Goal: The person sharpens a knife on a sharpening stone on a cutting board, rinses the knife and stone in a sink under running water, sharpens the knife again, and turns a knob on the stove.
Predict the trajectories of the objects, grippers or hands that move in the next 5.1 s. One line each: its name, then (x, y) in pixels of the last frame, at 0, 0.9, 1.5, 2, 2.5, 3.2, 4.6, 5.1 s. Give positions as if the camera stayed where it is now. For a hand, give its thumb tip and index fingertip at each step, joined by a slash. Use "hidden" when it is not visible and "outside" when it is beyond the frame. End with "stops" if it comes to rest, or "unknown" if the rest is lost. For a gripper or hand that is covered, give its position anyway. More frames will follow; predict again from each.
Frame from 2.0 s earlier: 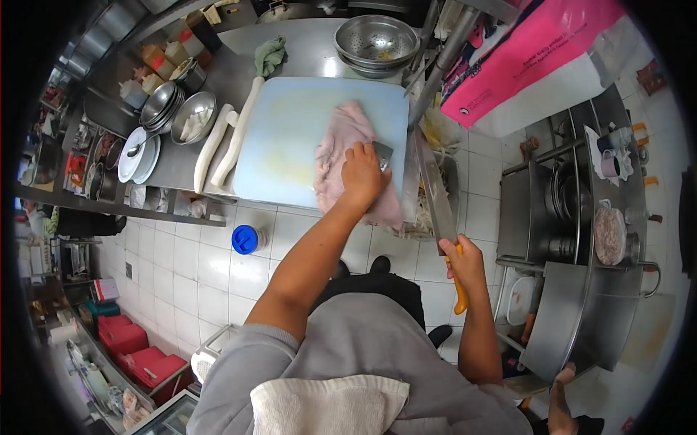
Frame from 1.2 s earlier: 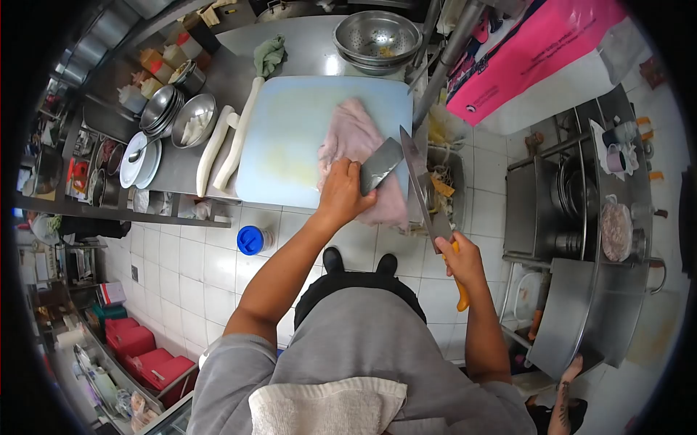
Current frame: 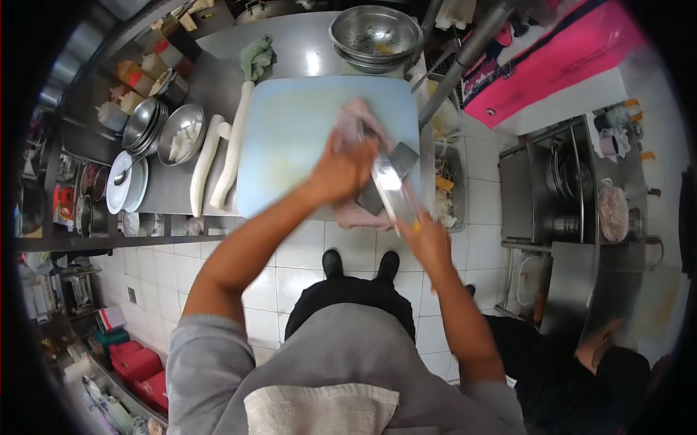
large knife with yellow handle: (394, 196) (413, 258) (405, 205) (399, 191) (398, 185) (401, 202) (408, 242) (392, 196)
left hand: (361, 163)/(371, 143) (383, 240)/(393, 221) (374, 183)/(380, 165) (373, 167)/(378, 147) (370, 163)/(377, 146) (369, 175)/(377, 161) (370, 215)/(379, 196) (357, 163)/(363, 145)
right hand: (395, 220)/(417, 209) (415, 292)/(438, 287) (413, 234)/(434, 229) (406, 221)/(426, 220) (409, 221)/(430, 223) (413, 233)/(427, 238) (421, 282)/(442, 278) (401, 229)/(419, 231)

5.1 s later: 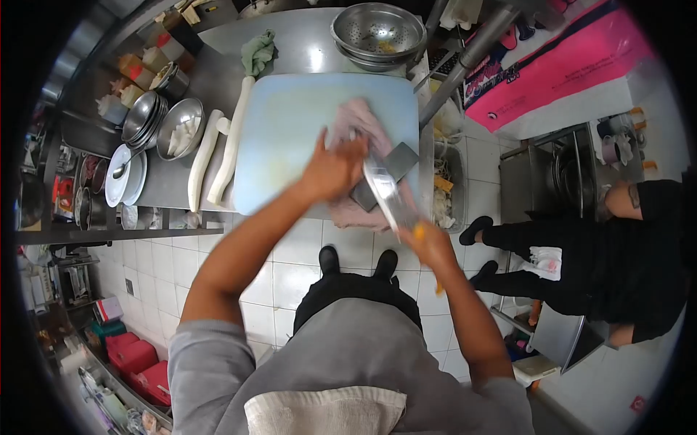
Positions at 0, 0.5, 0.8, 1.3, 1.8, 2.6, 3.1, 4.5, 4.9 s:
large knife with yellow handle: (390, 197) (384, 186) (381, 170) (378, 170) (380, 160) (395, 243) (386, 187) (397, 184) (406, 269)
left hand: (355, 162)/(362, 144) (353, 152)/(358, 132) (367, 172)/(376, 155) (363, 171)/(375, 156) (367, 155)/(377, 143) (381, 254)/(389, 238) (364, 167)/(375, 150) (371, 170)/(380, 153) (373, 253)/(386, 236)
right hand: (397, 231)/(416, 233) (386, 219)/(410, 214) (376, 192)/(404, 189) (375, 190)/(402, 186) (378, 179)/(405, 179) (394, 267)/(415, 256) (387, 214)/(407, 207) (401, 211)/(422, 215) (412, 297)/(431, 293)

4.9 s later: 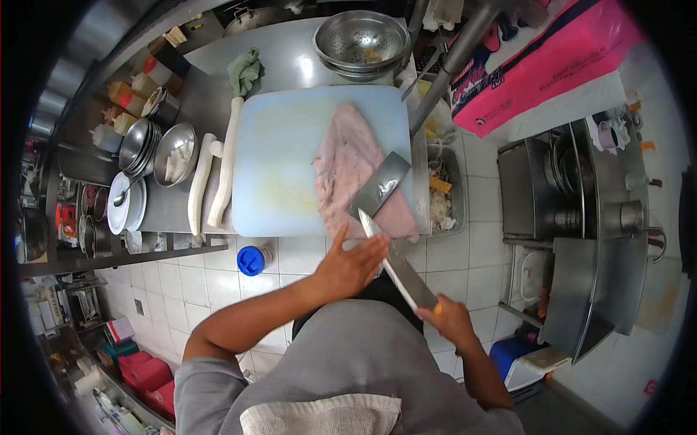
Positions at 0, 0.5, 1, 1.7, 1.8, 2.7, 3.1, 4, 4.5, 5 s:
large knife with yellow handle: (406, 278) (407, 275) (408, 277) (391, 200) (392, 200) (394, 193) (405, 244) (406, 273) stops
left hand: (373, 265)/(384, 249) (378, 262)/(387, 244) (380, 267)/(389, 250) (365, 179)/(369, 158) (365, 186)/(371, 166) (368, 175)/(372, 154) (374, 229)/(381, 211) (380, 262)/(386, 243) stops
right hand: (414, 305)/(434, 299) (413, 307)/(435, 301) (417, 312)/(435, 298) (401, 228)/(422, 232) (403, 236)/(422, 238) (404, 229)/(427, 232) (415, 274)/(436, 270) (413, 303)/(428, 300) (412, 297)/(430, 286) (412, 301)/(430, 296)

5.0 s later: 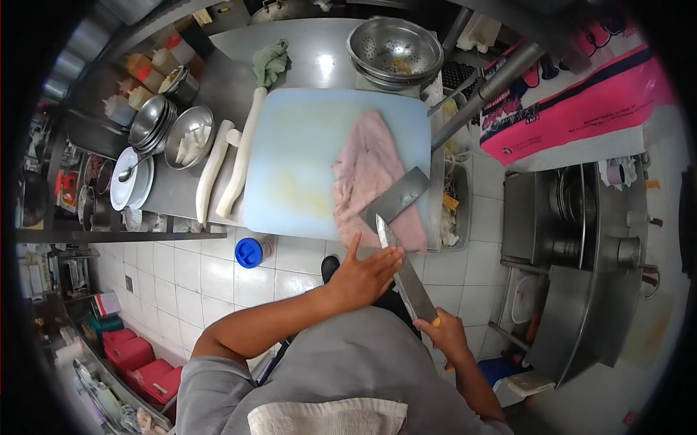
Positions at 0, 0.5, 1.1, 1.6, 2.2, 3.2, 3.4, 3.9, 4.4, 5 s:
large knife with yellow handle: (412, 287) (409, 286) (407, 243) (411, 254) (413, 200) (409, 208) (410, 226) (408, 215) (409, 201) (414, 228)
left hand: (388, 270)/(398, 253) (388, 271)/(399, 253) (382, 229)/(389, 211) (386, 240)/(395, 223) (391, 178)/(395, 164) (388, 190)/(396, 172) (386, 212)/(393, 197) (387, 197)/(394, 180) (386, 183)/(393, 164) (392, 211)/(397, 189)
right hand: (415, 314)/(431, 310) (413, 309)/(431, 299) (412, 278)/(431, 279) (414, 285)/(435, 280) (417, 230)/(435, 229) (414, 239)/(430, 240) (414, 259)/(430, 260) (411, 247)/(428, 246) (411, 230)/(426, 240) (416, 255)/(428, 261)

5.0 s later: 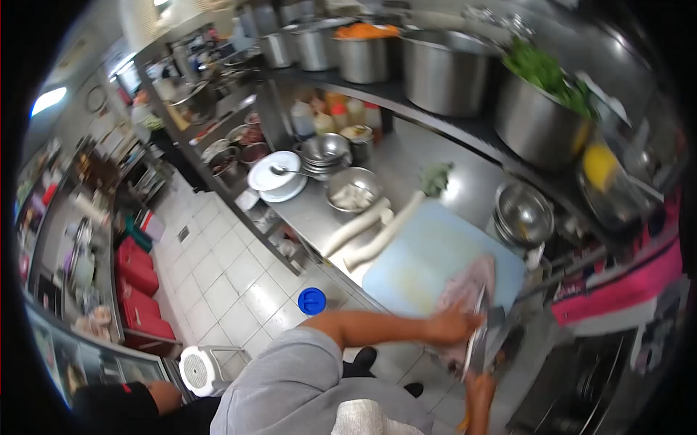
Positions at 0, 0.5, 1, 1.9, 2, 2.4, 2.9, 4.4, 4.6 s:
large knife with yellow handle: (476, 350) (485, 332) (488, 319) (482, 330) (487, 315) (475, 347) (495, 320) (470, 341) (456, 374)
left hand: (469, 331)/(480, 317) (476, 316)/(483, 302) (480, 302)/(487, 290) (469, 313)/(479, 303) (478, 300)/(488, 289) (463, 332)/(473, 320) (462, 263)/(472, 271) (461, 322)/(475, 304) (445, 358)/(461, 341)
right hand: (466, 370)/(470, 380) (476, 350)/(483, 355) (479, 338)/(487, 346) (472, 352)/(479, 363) (483, 331)/(486, 338) (466, 368)/(473, 380) (478, 352)/(502, 332) (453, 377)/(470, 362) (436, 408)/(456, 395)

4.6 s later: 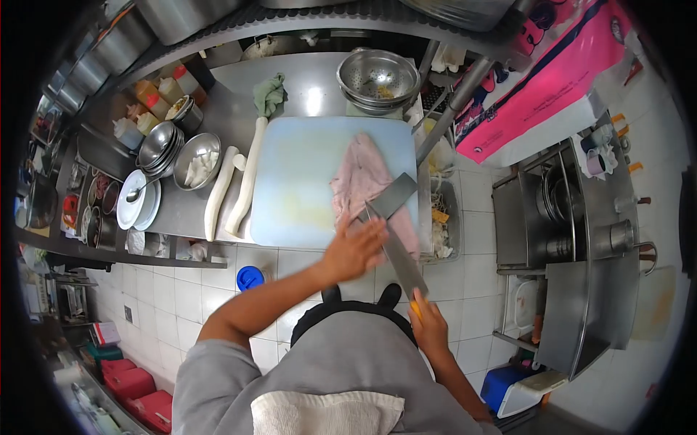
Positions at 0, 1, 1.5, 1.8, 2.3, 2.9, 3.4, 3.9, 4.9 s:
large knife with yellow handle: (403, 266) (395, 272) (395, 280) (373, 209) (366, 205) (386, 255) (387, 263) (368, 208) (379, 257)
left hand: (380, 257)/(384, 232) (376, 266)/(375, 241) (378, 267)/(379, 240) (366, 197)/(358, 170) (361, 204)/(358, 177) (378, 263)/(380, 235) (378, 273)/(382, 246) (372, 217)/(371, 188) (381, 287)/(388, 263)
right hand: (409, 309)/(417, 286) (397, 311)/(407, 287) (395, 315)/(407, 290) (378, 247)/(386, 222) (372, 235)/(379, 213) (384, 295)/(397, 273) (385, 302)/(399, 279) (372, 242)/(384, 216) (381, 299)/(396, 275)

